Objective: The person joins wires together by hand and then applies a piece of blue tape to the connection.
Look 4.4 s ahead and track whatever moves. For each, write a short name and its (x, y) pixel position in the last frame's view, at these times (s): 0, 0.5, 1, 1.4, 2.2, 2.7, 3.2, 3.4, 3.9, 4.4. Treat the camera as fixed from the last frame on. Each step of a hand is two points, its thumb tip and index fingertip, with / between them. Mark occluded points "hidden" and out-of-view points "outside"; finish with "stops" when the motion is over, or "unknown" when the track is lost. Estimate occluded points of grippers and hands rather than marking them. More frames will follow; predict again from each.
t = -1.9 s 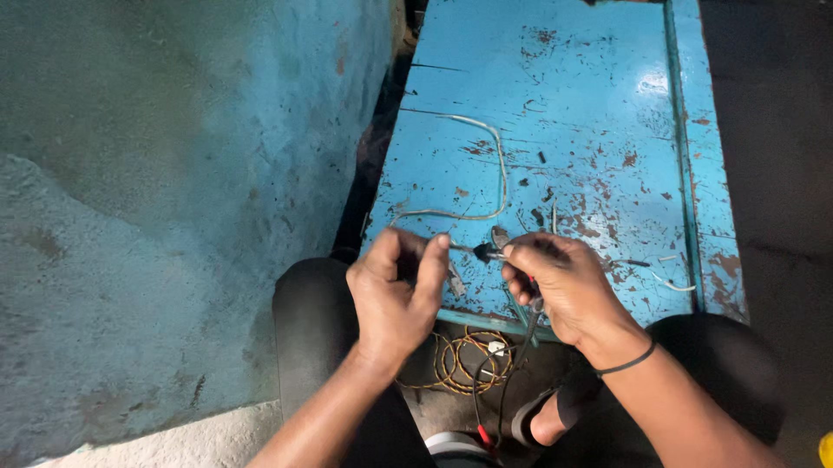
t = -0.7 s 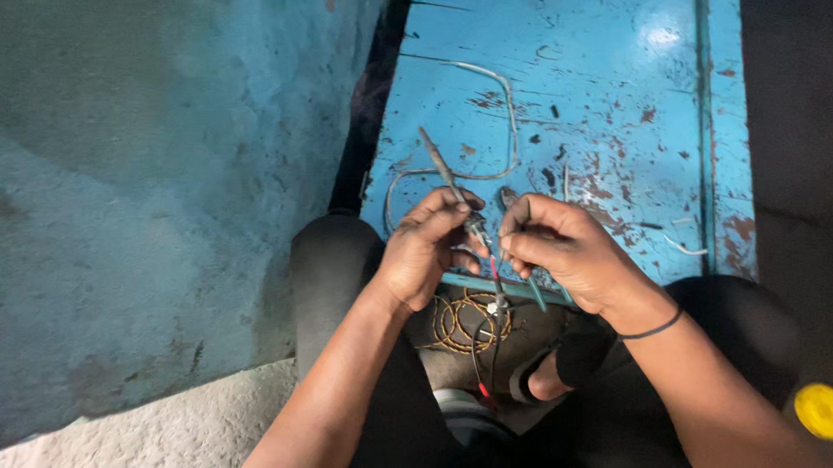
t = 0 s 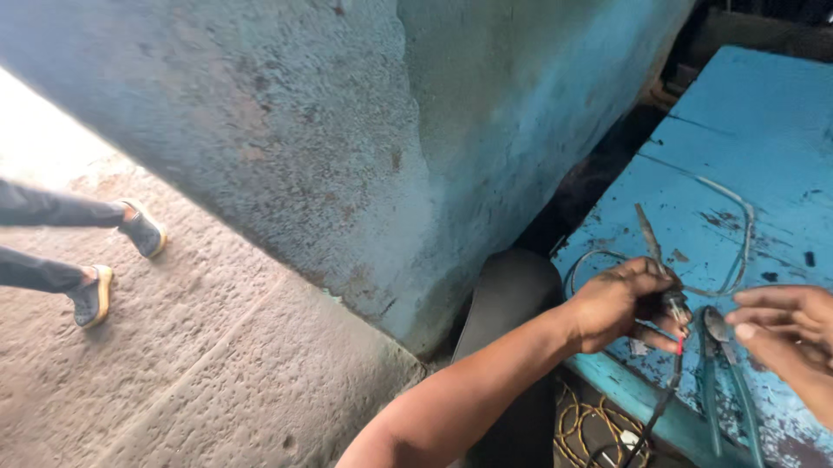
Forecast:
soldering iron element with attached cord: (670, 294) (492, 299) (352, 254) (430, 194) (460, 178) (455, 173) (455, 176) (469, 177) (484, 184) (483, 187)
left hand: (663, 279)/(673, 287) (483, 282)/(499, 291) (343, 238)/(351, 240) (414, 175)/(425, 180) (443, 162)/(450, 164) (440, 162)/(443, 164) (438, 156)/(457, 153) (459, 166)/(477, 146) (494, 217)/(493, 151) (495, 220)/(490, 178)

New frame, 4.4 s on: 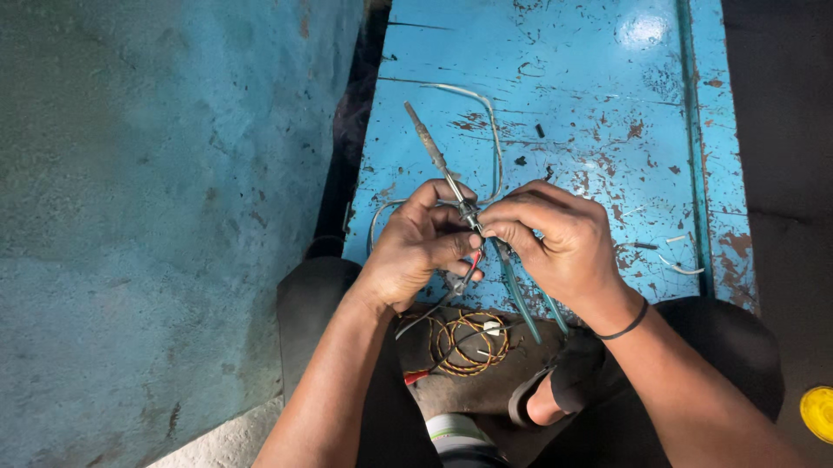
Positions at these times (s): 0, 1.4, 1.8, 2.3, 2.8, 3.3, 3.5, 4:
left hand: (478, 240)/(473, 199) (470, 238)/(462, 201) (474, 241)/(464, 207) (470, 241)/(461, 205) (469, 225)/(456, 196) (463, 206)/(464, 196) (466, 205)/(467, 196) (450, 210)/(459, 198)
right hand: (489, 223)/(489, 213) (479, 223)/(482, 215) (481, 224)/(484, 215) (480, 224)/(482, 216) (487, 230)/(481, 205) (492, 223)/(494, 204) (496, 224)/(509, 211) (500, 237)/(510, 218)

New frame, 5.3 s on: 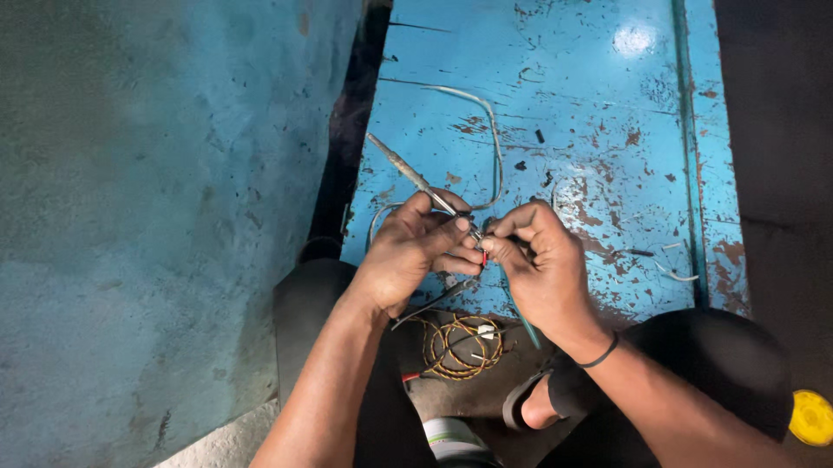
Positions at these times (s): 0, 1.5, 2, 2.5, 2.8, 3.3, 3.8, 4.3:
left hand: (464, 220)/(466, 211) (463, 226)/(466, 215) (468, 235)/(473, 222) (464, 232)/(468, 219) (464, 231)/(468, 216) (460, 230)/(465, 215) (449, 220)/(457, 208) (445, 219)/(455, 210)
right hand: (488, 241)/(504, 234) (487, 243)/(485, 230) (486, 255)/(479, 249) (491, 253)/(482, 248) (487, 250)/(478, 248) (491, 254)/(480, 244) (488, 249)/(475, 241) (477, 242)/(465, 241)

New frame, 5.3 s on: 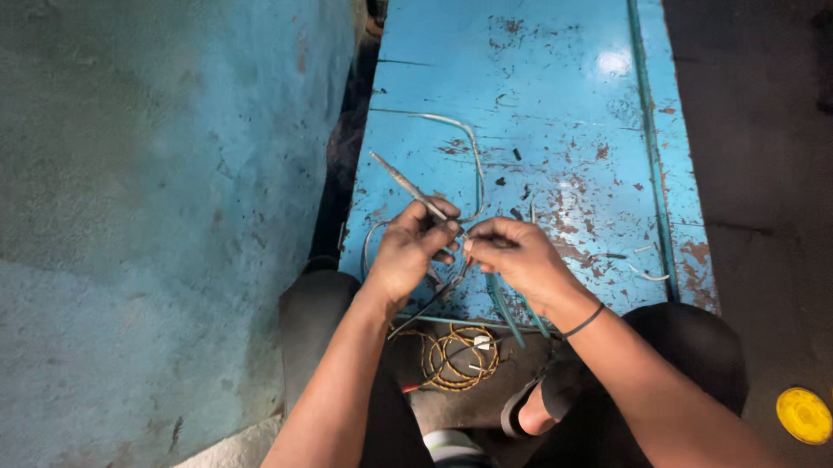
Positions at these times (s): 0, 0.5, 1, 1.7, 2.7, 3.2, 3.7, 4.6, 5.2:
soldering iron element with attached cord: (452, 227) (446, 226) (432, 223) (429, 232) (414, 212) (412, 209) (414, 211) (417, 221) (429, 220)
left hand: (452, 226)/(454, 213) (436, 218)/(447, 211) (422, 213)/(430, 209) (429, 221)/(435, 221) (423, 224)/(421, 202) (420, 229)/(415, 197) (419, 227)/(418, 199) (418, 209)/(421, 210) (453, 255)/(441, 209)
right hand: (470, 247)/(468, 243) (476, 238)/(463, 235) (452, 255)/(447, 237) (454, 257)/(450, 247) (453, 248)/(448, 244) (441, 261)/(431, 256) (446, 256)/(441, 259) (455, 247)/(448, 246) (472, 252)/(475, 244)

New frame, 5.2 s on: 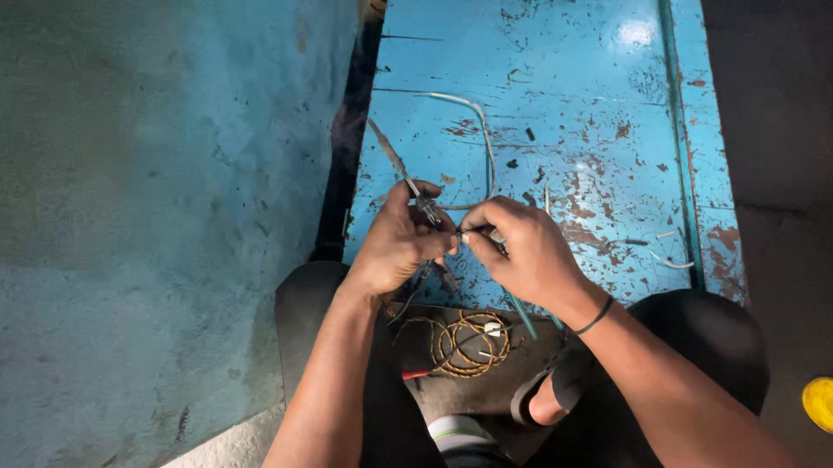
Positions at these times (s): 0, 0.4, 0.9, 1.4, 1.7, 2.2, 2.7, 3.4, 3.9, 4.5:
soldering iron element with attached cord: (424, 204) (414, 200) (423, 205) (418, 201) (420, 202) (437, 209) (439, 213) (449, 218) (452, 213) (445, 216)
left hand: (450, 241)/(438, 192) (441, 237)/(428, 193) (449, 245)/(436, 199) (447, 244)/(434, 200) (450, 245)/(437, 200) (443, 220)/(459, 203) (446, 227)/(459, 198) (447, 252)/(466, 195) (450, 248)/(462, 204) (453, 247)/(457, 213)
right hand: (470, 238)/(473, 229) (483, 229)/(484, 217) (467, 237)/(468, 226) (486, 225)/(478, 214) (479, 238)/(475, 220) (475, 235)/(474, 225) (468, 242)/(470, 232) (465, 237)/(469, 227) stops

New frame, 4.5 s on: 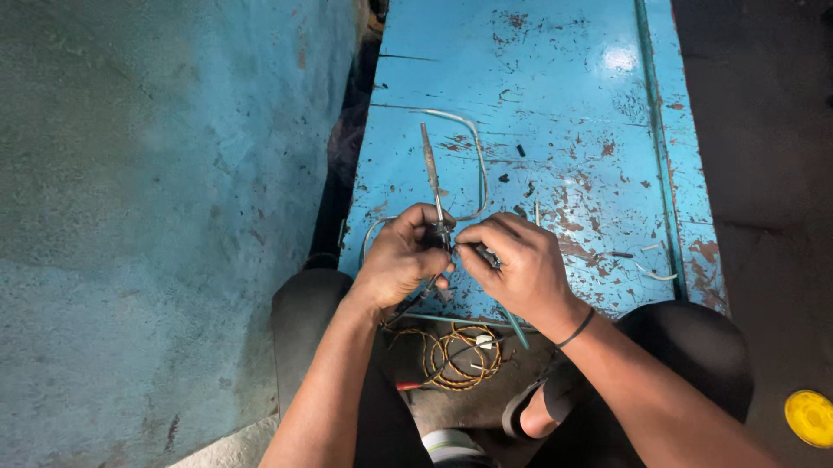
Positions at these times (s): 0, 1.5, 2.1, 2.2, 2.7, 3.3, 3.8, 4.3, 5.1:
left hand: (449, 261)/(453, 228) (448, 249)/(456, 218) (449, 245)/(449, 218) (450, 244)/(448, 218) (448, 243)/(446, 224) (454, 249)/(450, 231) (443, 235)/(447, 227) stops

